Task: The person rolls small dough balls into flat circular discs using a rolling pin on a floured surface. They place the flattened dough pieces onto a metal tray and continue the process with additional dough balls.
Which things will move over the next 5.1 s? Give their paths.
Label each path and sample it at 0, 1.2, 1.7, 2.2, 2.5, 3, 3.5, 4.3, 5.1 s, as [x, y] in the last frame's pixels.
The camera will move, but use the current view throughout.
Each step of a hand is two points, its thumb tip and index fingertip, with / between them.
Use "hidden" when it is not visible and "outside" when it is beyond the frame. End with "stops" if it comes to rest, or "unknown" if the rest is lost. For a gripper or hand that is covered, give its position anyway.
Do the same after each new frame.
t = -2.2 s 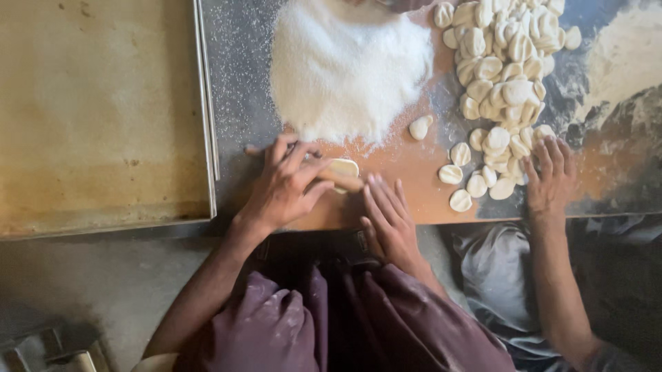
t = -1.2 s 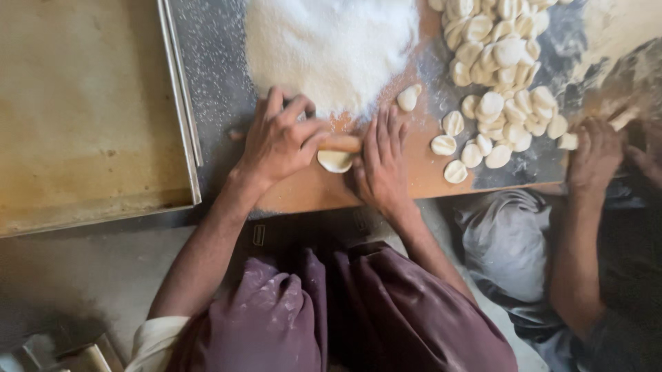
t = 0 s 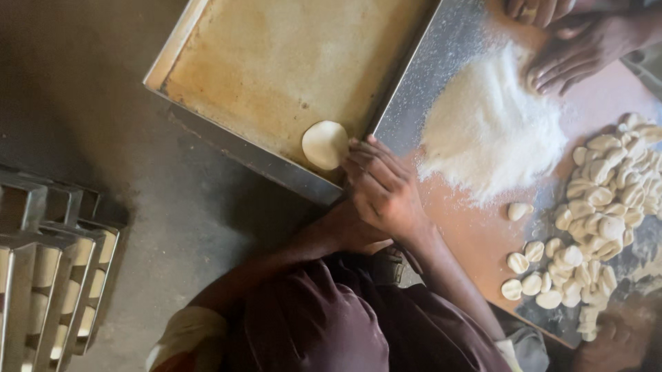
wooden rolling pin: hidden [433, 237] [411, 238] [459, 169] [443, 209] [437, 207] [411, 233] [411, 247] [434, 227]
round dough piece: [517, 262] [500, 232] [466, 201] [457, 193] [456, 206] [451, 216] [443, 218] [285, 124] [271, 124]
left hand: [392, 237]/[401, 219] [422, 238]/[445, 236] [406, 245]/[421, 244] [469, 184]/[473, 173] [437, 224]/[453, 202] [446, 215]/[440, 202] [407, 245]/[420, 237] [411, 251]/[411, 242] [426, 228]/[449, 225]
right hand: [348, 180]/[338, 163] [520, 238]/[526, 228] [455, 235]/[470, 203] [470, 213]/[508, 187] [476, 248]/[476, 231] [502, 214]/[513, 198] [460, 237]/[473, 219] [332, 157]/[317, 132] [604, 233]/[615, 202]

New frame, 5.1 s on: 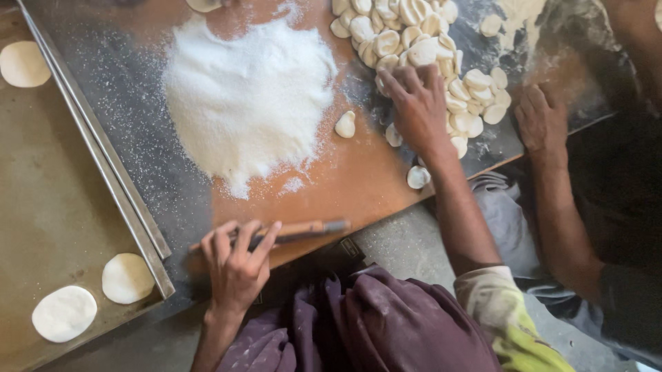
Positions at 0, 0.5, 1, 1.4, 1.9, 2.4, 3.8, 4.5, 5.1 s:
wooden rolling pin: [271, 237] [260, 242] [265, 265] [252, 198] [255, 237] [265, 229] [274, 236] [267, 257] [295, 238]
round dough piece: [387, 83] [315, 167] [270, 198] [263, 192] [267, 208] [276, 207] [290, 215] outside outside
left hand: [270, 242]/[278, 226] [263, 246]/[265, 228] [266, 279]/[273, 263] [258, 195]/[247, 187] [266, 247]/[258, 229] [274, 235]/[265, 221] [273, 253]/[259, 229] [280, 262]/[266, 248] [293, 250]/[288, 235]
right hand: [401, 100]/[379, 74] [322, 171]/[309, 160] [280, 241]/[278, 204] [279, 204]/[277, 160] [298, 217]/[285, 199] [313, 210]/[308, 186] [334, 220]/[319, 209] [20, 320]/outside [241, 244]/[226, 234]

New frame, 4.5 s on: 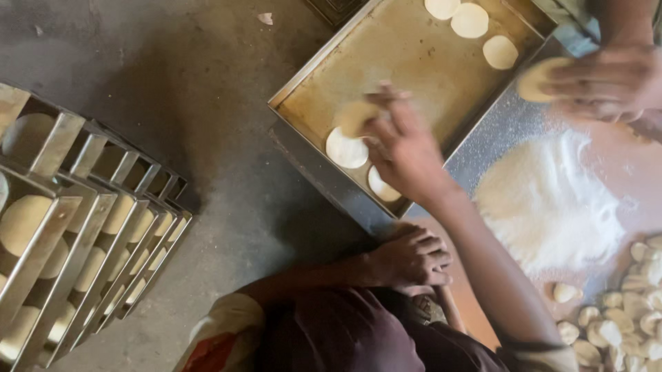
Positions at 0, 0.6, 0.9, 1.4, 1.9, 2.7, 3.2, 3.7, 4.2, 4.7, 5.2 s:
wooden rolling pin: [438, 281] [470, 299] [487, 309] [464, 287] [452, 280] [514, 252] [473, 280] [476, 259] [472, 284] [445, 276] [453, 277]
round dough piece: [359, 118] [336, 128] stops
round dough piece: hidden hidden outside outside [531, 251] [513, 271] [506, 279] [499, 276] [500, 282] [489, 279] [448, 136]
left hand: [439, 295]/[448, 278] [440, 296]/[445, 282] [478, 298]/[505, 308] [442, 279]/[473, 282] [438, 278]/[462, 278] [518, 255]/[525, 247] [467, 291]/[484, 277] [493, 275]/[501, 252] [461, 293]/[478, 279] [439, 294]/[451, 272] [445, 285]/[452, 266]
right hand: [371, 148]/[371, 133] [478, 269]/[481, 253] outside outside [531, 271]/[544, 252] [514, 286]/[560, 275] [504, 308]/[519, 289] [508, 311]/[524, 283] [523, 295]/[528, 278] [503, 289]/[518, 272] [456, 158]/[455, 145]

